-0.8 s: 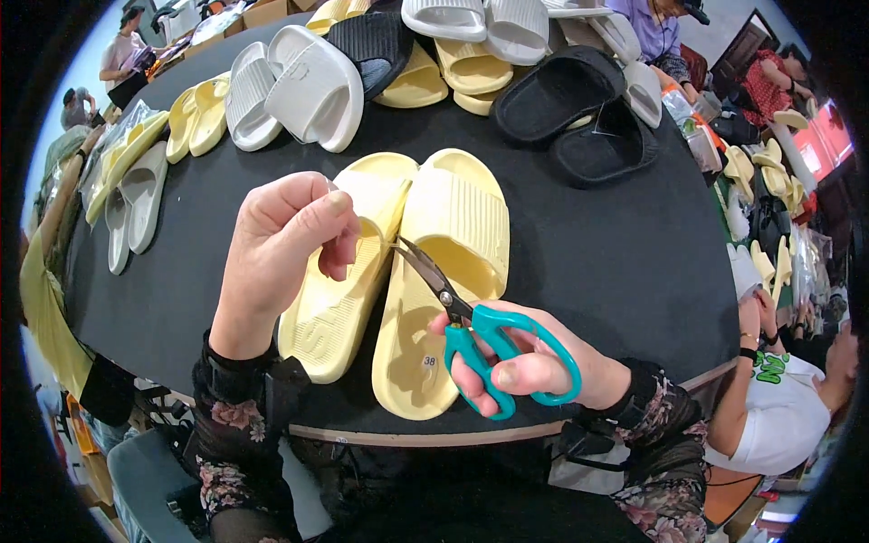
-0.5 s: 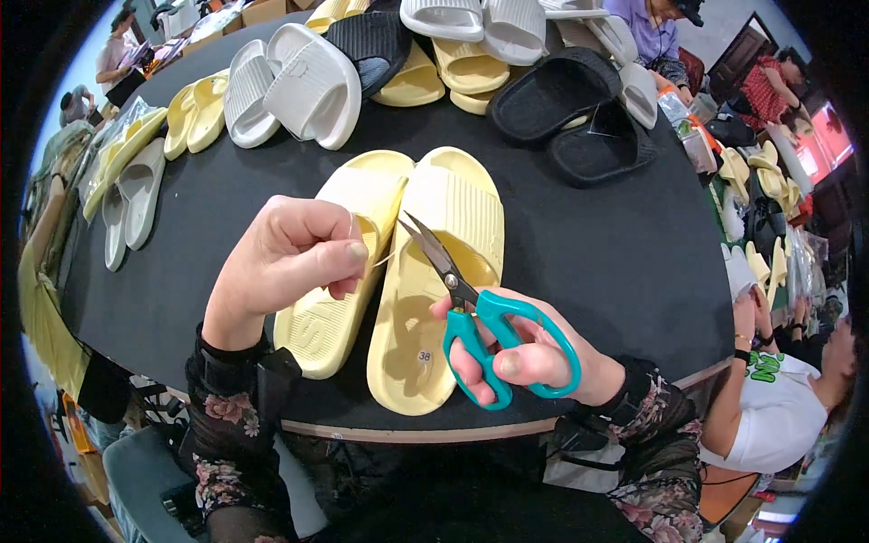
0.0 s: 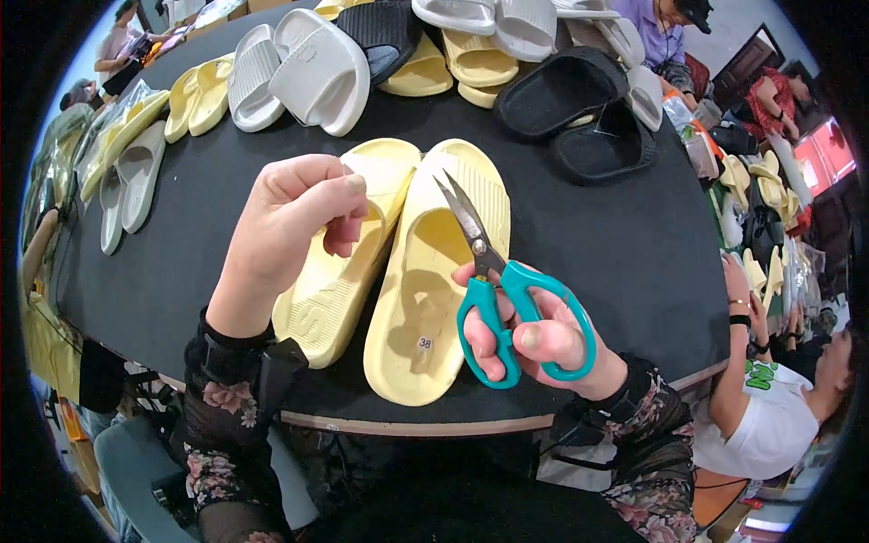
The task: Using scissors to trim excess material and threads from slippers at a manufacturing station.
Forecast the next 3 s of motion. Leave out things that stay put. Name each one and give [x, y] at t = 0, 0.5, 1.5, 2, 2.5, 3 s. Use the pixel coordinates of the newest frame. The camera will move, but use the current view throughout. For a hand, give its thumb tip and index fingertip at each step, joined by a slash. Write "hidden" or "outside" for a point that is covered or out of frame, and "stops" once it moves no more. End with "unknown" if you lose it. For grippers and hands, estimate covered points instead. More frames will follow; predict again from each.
teal-handled scissors: [489, 265] [537, 230] [495, 261] [469, 282] [482, 266] [500, 253]
thin clear plastic tag thread: hidden hidden hidden [394, 201] [388, 215] [253, 309]
left hand: [358, 182]/[361, 208] [341, 152]/[350, 179] [373, 230]/[372, 216] [370, 198]/[370, 190] [371, 195]/[373, 190] [153, 302]/[151, 273]
right hand: [522, 333]/[456, 280] [566, 293]/[500, 231] [529, 328]/[464, 273] [510, 345]/[442, 304] [515, 323]/[457, 285] [520, 310]/[466, 265]

